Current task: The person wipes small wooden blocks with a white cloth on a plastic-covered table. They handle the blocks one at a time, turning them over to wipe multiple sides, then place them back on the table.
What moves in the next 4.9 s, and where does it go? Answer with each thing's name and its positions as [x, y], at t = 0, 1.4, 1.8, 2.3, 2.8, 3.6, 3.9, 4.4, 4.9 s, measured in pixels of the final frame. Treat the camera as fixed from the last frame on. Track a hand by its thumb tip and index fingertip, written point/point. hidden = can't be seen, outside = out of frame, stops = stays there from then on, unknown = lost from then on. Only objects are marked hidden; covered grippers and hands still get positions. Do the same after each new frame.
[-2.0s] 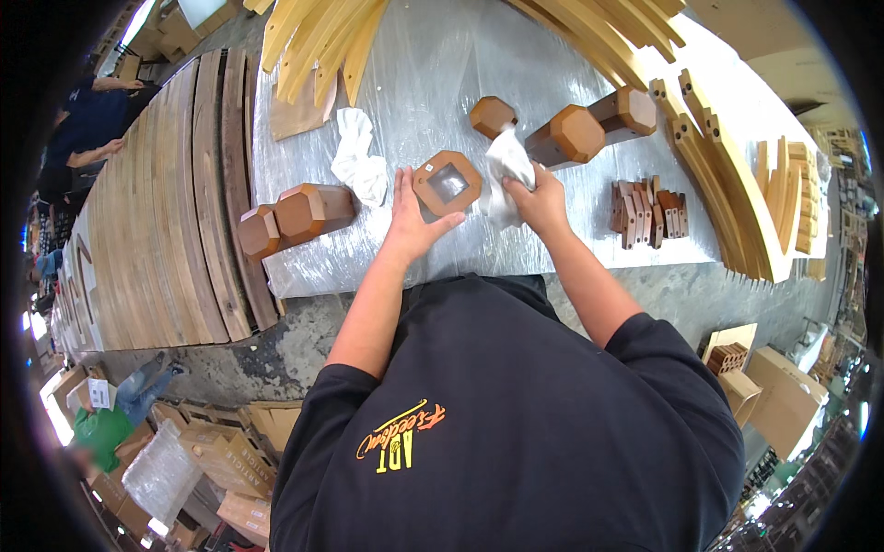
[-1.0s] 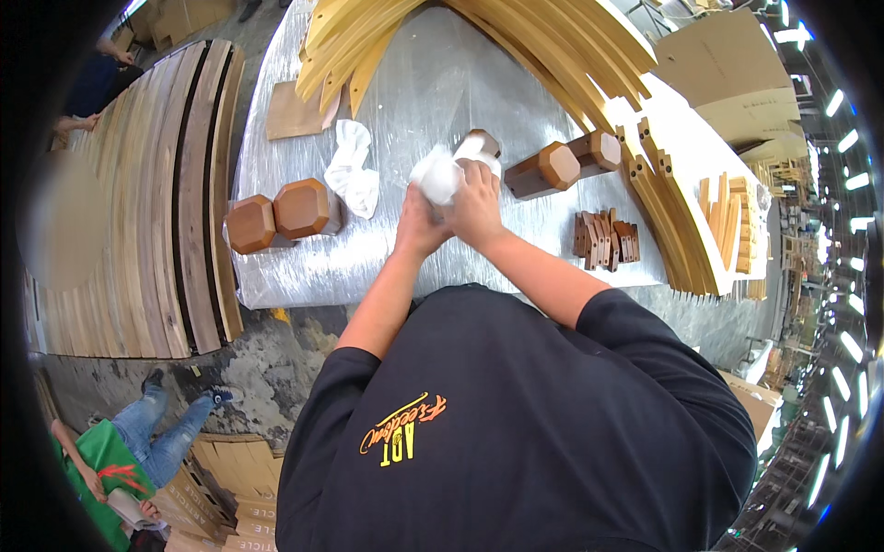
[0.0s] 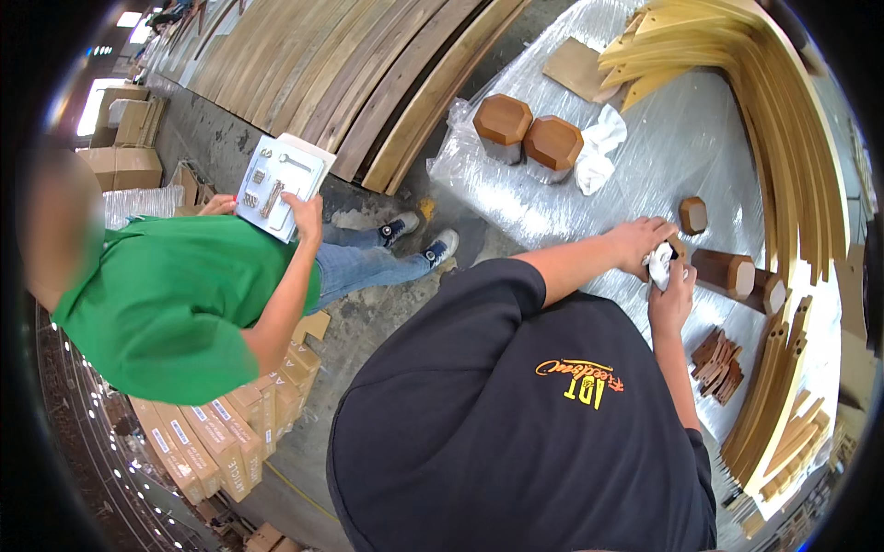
white wiping cloth: [660, 264] [670, 264] [674, 292] [690, 299] [692, 291] [676, 246] [642, 272] [648, 286] [670, 265]
hollow octagonal wooden block: [670, 251] [650, 264] [663, 263] [640, 279] [657, 288] [650, 286] [668, 289] [670, 282] [653, 253]
left hand: [646, 281]/[672, 229] [649, 288]/[659, 228] [652, 286]/[670, 256] [641, 237]/[643, 256] [649, 298]/[658, 247] [648, 314]/[662, 268] [652, 306]/[671, 277] [659, 309]/[675, 263] [639, 283]/[662, 213]
right hand: [662, 279]/[674, 257] [670, 289]/[684, 274] [672, 310]/[687, 302] [689, 302]/[679, 291] [694, 284]/[685, 281] [667, 268]/[678, 261] [634, 308]/[641, 292] [657, 317]/[665, 302] [659, 281]/[668, 274]

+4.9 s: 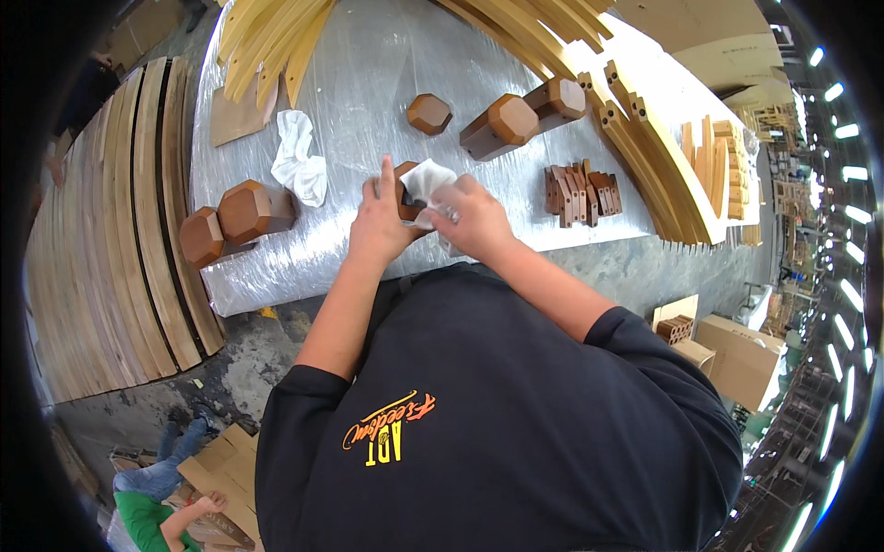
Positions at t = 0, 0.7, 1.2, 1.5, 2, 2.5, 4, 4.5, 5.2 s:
white wiping cloth: [431, 188] [424, 165] [462, 156] [420, 183] [426, 186] [433, 179] [471, 214] stops
hollow octagonal wooden block: [410, 192] [420, 201] [415, 186] [403, 196] [407, 187] [413, 179] [361, 216] [388, 198] [392, 192]
octagonal wooden cap: [428, 113] [428, 113] [428, 113] [428, 113] [428, 113] [428, 113] [428, 113] [428, 113] [396, 180]
left hand: [427, 225]/[385, 154] [434, 221]/[404, 156] [414, 225]/[405, 142] [423, 227]/[390, 154] [423, 218]/[399, 152] [427, 207]/[393, 144] [353, 232]/[323, 219] [396, 232]/[361, 170] [405, 226]/[376, 165]
right hand: [434, 211]/[437, 196] [433, 172]/[439, 169] [457, 138]/[466, 121] [431, 223]/[424, 200] [429, 221]/[428, 201] [444, 198]/[441, 172] [390, 188]/[394, 189] [390, 204]/[388, 180] [418, 212]/[377, 155]

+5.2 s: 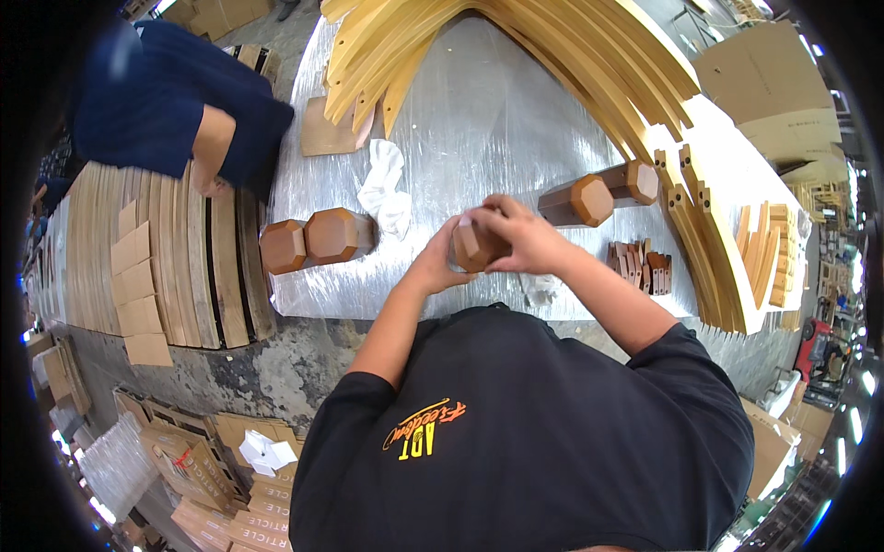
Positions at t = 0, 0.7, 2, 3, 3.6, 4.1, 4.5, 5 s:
hollow octagonal wooden block: [474, 246] [476, 240] [486, 231] [478, 235] [446, 233] [301, 174] [298, 189] [302, 187]
octagonal wooden cap: [481, 237] [476, 242] [509, 211] [478, 238] [453, 218] [282, 163] [285, 185] [286, 183]
left hand: [478, 277]/[462, 214] [483, 272]/[473, 206] [479, 268]/[480, 206] [481, 267]/[477, 202] [348, 272]/[345, 270] [298, 225]/[287, 221] [300, 231]/[288, 226] [248, 252]/[238, 244]
right hand: [493, 270]/[469, 211] [471, 273]/[468, 214] [513, 198]/[498, 189] [486, 268]/[481, 206] [461, 247]/[451, 177] [299, 192]/[287, 132] [274, 202]/[285, 156] [524, 163]/[537, 151]

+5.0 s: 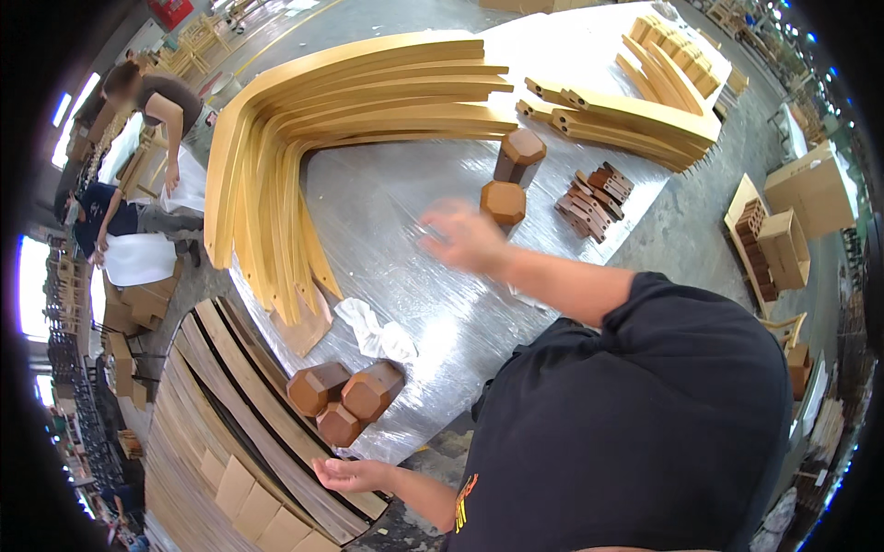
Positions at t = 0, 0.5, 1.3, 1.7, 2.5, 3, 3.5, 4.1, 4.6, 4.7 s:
white wiping cloth: [526, 286] [526, 286] [526, 286] [503, 298] [462, 325] [497, 316] [499, 280] [457, 276] [456, 318] [449, 294]
hollow octagonal wooden block: [499, 214] [486, 229] [464, 366] [437, 321] [457, 334] [457, 335] [469, 337] [446, 306] [445, 348] [446, 340]
octagonal wooden cap: [503, 201] [484, 204] [477, 235] stops
left hand: [323, 460]/[313, 459] [506, 245]/[453, 217] [489, 362]/[430, 377] [468, 326]/[407, 330] [482, 333]/[432, 326] [489, 339]/[427, 339] [488, 357]/[448, 318] [474, 311]/[412, 297] [455, 345]/[407, 316] [454, 335]/[419, 315]
right hand: [423, 243]/[423, 224] [487, 233]/[480, 181] [494, 268]/[478, 227] [488, 282]/[479, 265] [486, 322]/[457, 326] [507, 315]/[481, 307] [505, 281]/[483, 256] [446, 272]/[446, 256] [468, 337]/[445, 325] [454, 317]/[436, 303]

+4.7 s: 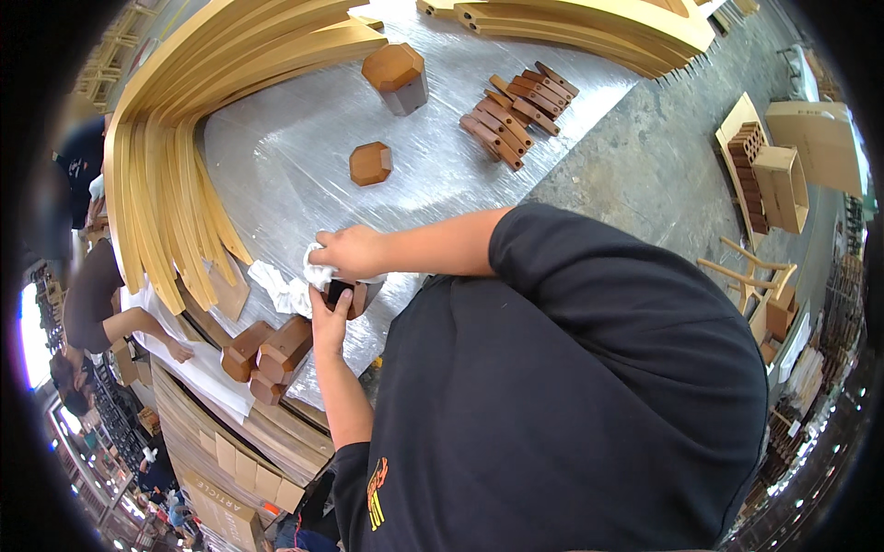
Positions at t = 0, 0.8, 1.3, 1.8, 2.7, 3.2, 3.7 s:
white wiping cloth: [318, 266] [329, 246] [335, 266] [324, 209] [381, 271] [406, 193] [382, 230]
hollow octagonal wooden block: [345, 295] [338, 260] [349, 271] [350, 235] [363, 243] [378, 248] [374, 271]
left hand: [351, 291]/[319, 271] [340, 257]/[320, 251] [343, 263]/[322, 254] [348, 242]/[327, 239] [357, 247]/[341, 242] [354, 275]/[357, 264] [343, 284]/[350, 291]
right hand: [339, 280]/[318, 269] [329, 249]/[311, 233] [347, 258]/[327, 247] [342, 199]/[315, 191] [403, 264]/[376, 265] [396, 184]/[398, 170] [368, 218]/[370, 206]

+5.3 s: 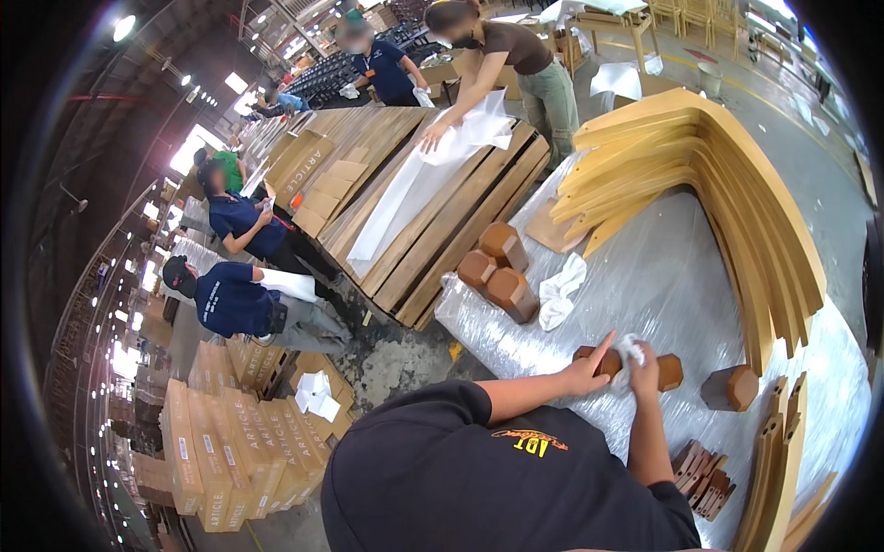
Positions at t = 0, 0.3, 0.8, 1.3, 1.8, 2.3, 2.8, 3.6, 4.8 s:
white wiping cloth: [628, 356] [636, 370] [624, 363] [633, 366] [636, 395] [596, 341] [561, 348] [564, 385] [611, 385]
hollow octagonal wooden block: [598, 364] [603, 371] [592, 370] [588, 366] [583, 355] [558, 348] [574, 356] [572, 391] [579, 377]
left hand: [606, 381]/[612, 329] [600, 393]/[618, 339] [597, 393]/[624, 347] [595, 354]/[589, 318] [573, 364]/[563, 328] [562, 318]/[563, 330] [578, 345]/[568, 348] [555, 419]/[555, 403] [576, 378]/[577, 366]
right hand: [625, 357]/[628, 341] [637, 359]/[640, 348] [623, 362]/[628, 349] [634, 365]/[640, 355] [657, 383]/[651, 376] [587, 350]/[603, 333] [579, 358]/[580, 336] [581, 383]/[583, 363] [608, 383]/[616, 371]

